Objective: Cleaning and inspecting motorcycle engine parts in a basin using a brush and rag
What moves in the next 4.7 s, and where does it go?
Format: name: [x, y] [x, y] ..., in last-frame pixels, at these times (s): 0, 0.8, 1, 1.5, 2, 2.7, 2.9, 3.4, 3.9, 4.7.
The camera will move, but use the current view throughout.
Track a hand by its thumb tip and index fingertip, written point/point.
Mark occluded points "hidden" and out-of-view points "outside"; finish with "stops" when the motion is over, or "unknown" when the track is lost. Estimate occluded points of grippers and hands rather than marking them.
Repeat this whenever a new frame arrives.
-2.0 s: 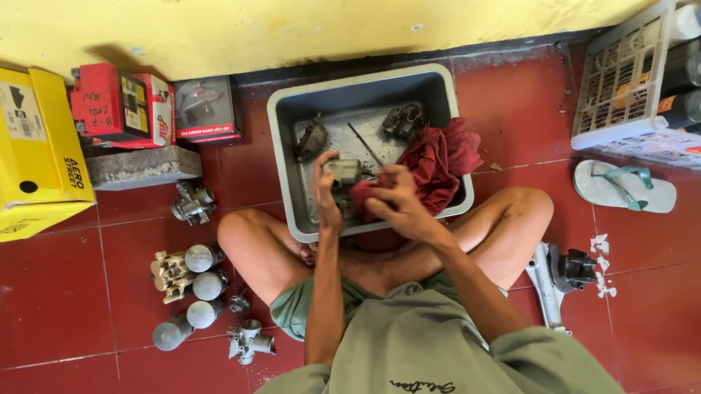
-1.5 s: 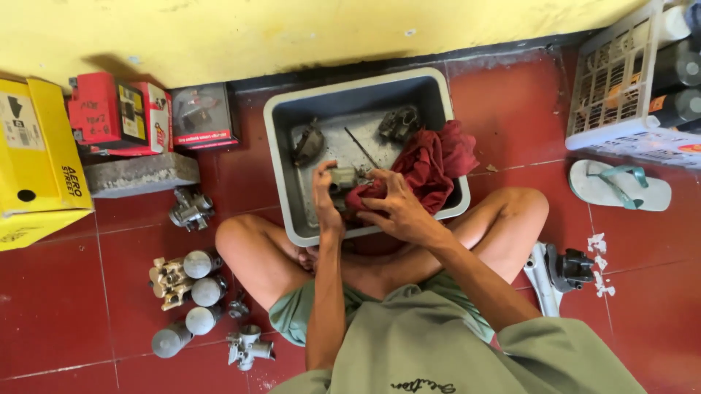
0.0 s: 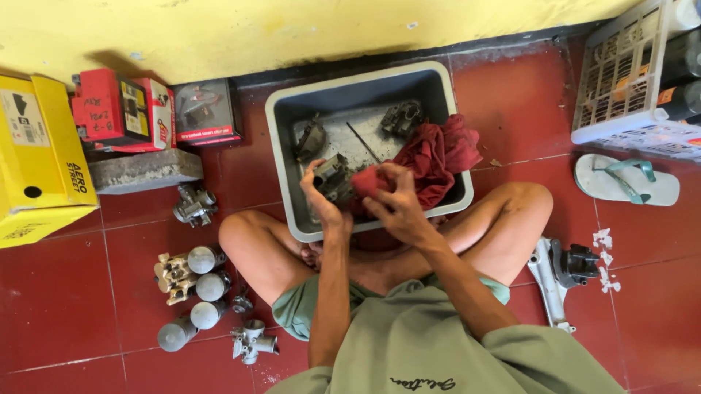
gray metal carburetor body: [335, 181] [338, 170] [338, 170] [341, 169] [339, 165] [351, 163] [353, 169] [373, 163] [380, 154] [371, 147]
dark red rag: [429, 162] [430, 156] [430, 155] [433, 155] [427, 155] [428, 155] [433, 155] [440, 148] [428, 144] [446, 149]
left hand: [306, 168]/[319, 158] [310, 162]/[311, 160] [311, 161]/[309, 162] [308, 163]/[328, 157] [310, 157]/[341, 152] [324, 161]/[345, 158] [328, 165]/[350, 161] [343, 153]/[366, 145] [361, 149]/[370, 150] [363, 143]/[369, 154]
right hand: [362, 200]/[369, 200] [360, 187]/[367, 187] [358, 197]/[366, 194] [365, 186]/[368, 185] [367, 201]/[371, 201] [370, 200]/[367, 183] [374, 182]/[378, 193] [393, 159]/[390, 176] [422, 137]/[415, 126] [381, 149]/[387, 154]

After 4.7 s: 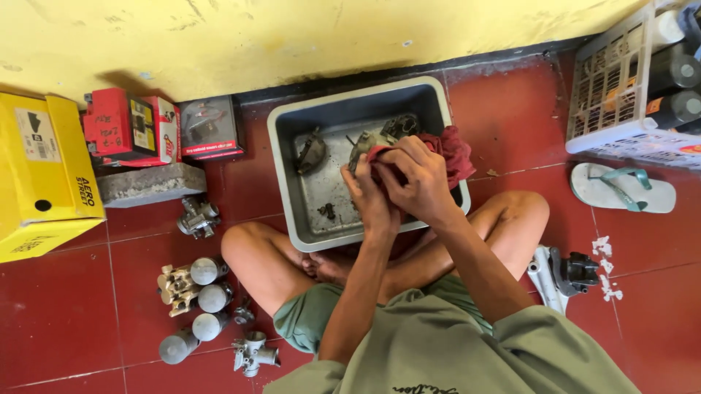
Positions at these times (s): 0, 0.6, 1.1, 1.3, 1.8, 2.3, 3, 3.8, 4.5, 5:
left hand: [358, 152]/[364, 164] [356, 148]/[363, 159] [354, 163]/[361, 173] [354, 160]/[360, 166] [356, 162]/[359, 170] [348, 166]/[363, 173] [349, 161]/[363, 171] [338, 160]/[351, 171] [335, 165]/[355, 159] [324, 162]/[345, 150]
right hand: [376, 158]/[381, 163] [378, 168]/[381, 168] [368, 179]/[382, 180] [377, 164]/[391, 168] [369, 154]/[384, 162] [371, 182]/[384, 185] [368, 171]/[382, 177] [373, 183]/[383, 187] [380, 163]/[389, 173] [393, 171]/[397, 173]

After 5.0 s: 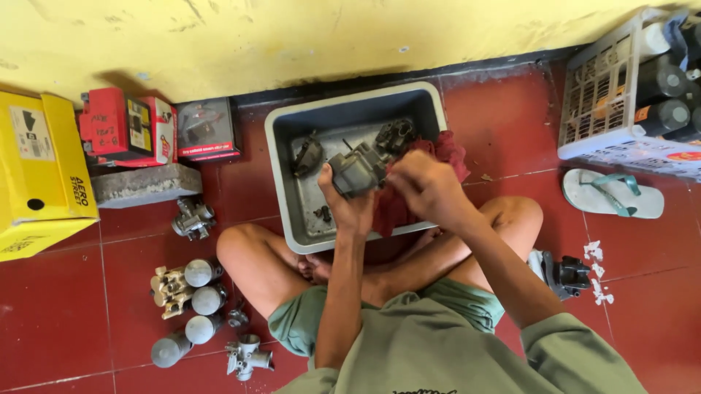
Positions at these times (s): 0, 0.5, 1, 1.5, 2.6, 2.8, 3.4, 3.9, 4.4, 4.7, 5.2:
gray metal carburetor body: [357, 171] [351, 175] [356, 177] [352, 167] [353, 179] [356, 179] [366, 173] [369, 176] [370, 177] [376, 178] [359, 171]
dark red rag: [429, 166] [431, 164] [432, 165] [430, 162] [406, 172] [405, 181] [402, 183] [402, 180] [404, 185] [410, 183] [408, 178]
left hand: [323, 167]/[344, 156] [333, 172]/[350, 160] [354, 174]/[359, 159] [380, 178]/[348, 164] [380, 176]/[329, 166] [378, 176]/[332, 166] [382, 175]/[354, 151] [381, 182]/[370, 154] [390, 181]/[373, 157] [393, 184]/[368, 159] [386, 175]/[344, 149]
right hand: [392, 176]/[396, 178] [366, 188]/[373, 173] [375, 179]/[371, 160] [373, 190]/[380, 187] [423, 171]/[412, 157] [413, 171]/[405, 161] [398, 180]/[399, 174] [381, 183]/[382, 180] [386, 179]/[389, 175] [423, 141]/[421, 149] [420, 164]/[416, 166]

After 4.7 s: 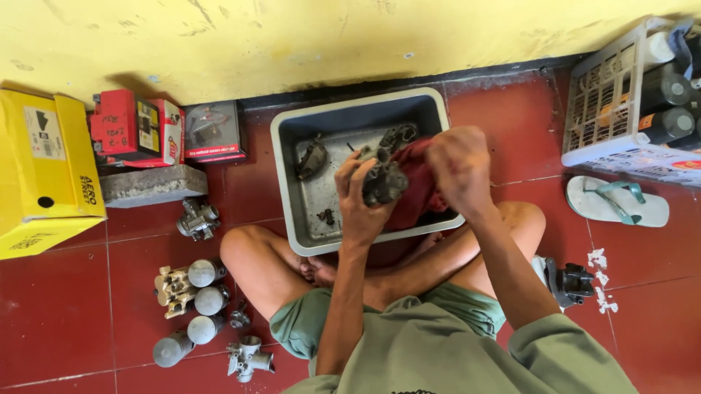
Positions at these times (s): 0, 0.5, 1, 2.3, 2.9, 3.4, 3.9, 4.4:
gray metal carburetor body: [382, 178] [366, 171] [368, 163] [361, 158] [365, 165] [361, 175] [379, 156] [365, 159]
dark red rag: [416, 184] [414, 179] [424, 163] [418, 165] [429, 164] [426, 164] [424, 170] [419, 166]
left hand: [399, 184]/[376, 159] [392, 176]/[351, 148] [374, 178]/[361, 149] [341, 165]/[366, 159] [337, 172]/[365, 157] [328, 179]/[357, 164] [359, 165]/[357, 138] [349, 163]/[371, 156]
right hand: [431, 142]/[428, 150] [427, 166]/[422, 167] [398, 175]/[396, 159] [376, 188]/[375, 180] [393, 167]/[382, 159] [385, 191]/[394, 190] [426, 166]/[412, 177] [375, 193]/[379, 188]

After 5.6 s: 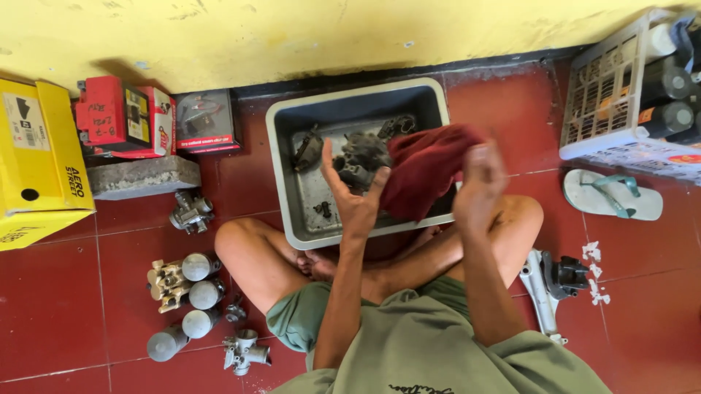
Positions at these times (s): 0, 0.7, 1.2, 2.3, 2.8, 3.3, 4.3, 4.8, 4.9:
gray metal carburetor body: [360, 161] [484, 132] [498, 145] [256, 182] [197, 190] [185, 216] [180, 233] stops
dark red rag: [425, 167] [543, 144] [528, 147] [530, 136] stops
left hand: [388, 167]/[325, 137] [502, 142]/[466, 98] [512, 131]/[489, 120] [242, 181]/[211, 158] [152, 196]/[158, 182] [146, 230]/[158, 224] [164, 242]/[149, 240] [253, 189]/[246, 174] [309, 174]/[306, 159]
right hand: [474, 149]/[483, 139] [625, 145]/[613, 128] [539, 163]/[548, 154] [242, 222]/[249, 161] [191, 220]/[186, 173] [181, 242]/[175, 205] [199, 249]/[170, 226] [266, 195]/[256, 170] [314, 180]/[310, 158]

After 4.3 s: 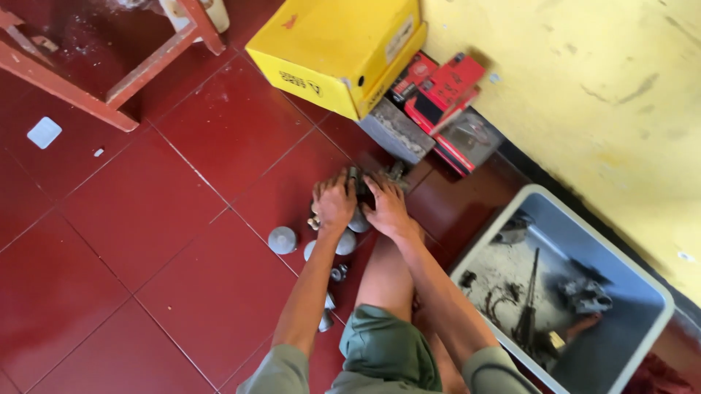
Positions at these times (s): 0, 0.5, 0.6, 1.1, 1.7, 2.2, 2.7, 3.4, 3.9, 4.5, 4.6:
wooden-handled brush: [572, 331] [572, 331] [572, 331] [586, 361] [588, 352] [559, 341] [572, 344] [592, 352] [553, 341] [664, 339] [622, 332]
dark metal carburetor float bowl: [513, 229] [513, 229] [513, 229] [513, 229] [513, 229] [513, 229] [513, 229] [530, 230] [580, 291] [564, 310] [562, 302]
small dark metal piece: hidden hidden hidden hidden [563, 306] [562, 312] [527, 311] [536, 314] [536, 314] hidden hidden
left hand: [352, 182]/[344, 170] [456, 222]/[468, 210] [498, 253]/[511, 243] [521, 329]/[526, 299] [542, 308]/[541, 298] [537, 321]/[542, 302] [518, 315]/[520, 312] [510, 248]/[515, 223] [555, 268]/[560, 273] [541, 284]/[550, 285] [532, 280]/[542, 278]
right hand: [363, 208]/[365, 176] [455, 232]/[469, 211] [493, 259]/[507, 243] [553, 363]/[563, 362] [547, 352]/[558, 350] [537, 349]/[561, 350] [561, 356]/[563, 355] [570, 351]/[601, 351] [536, 351]/[552, 351] [641, 322]/[646, 319] [601, 325]/[609, 314]

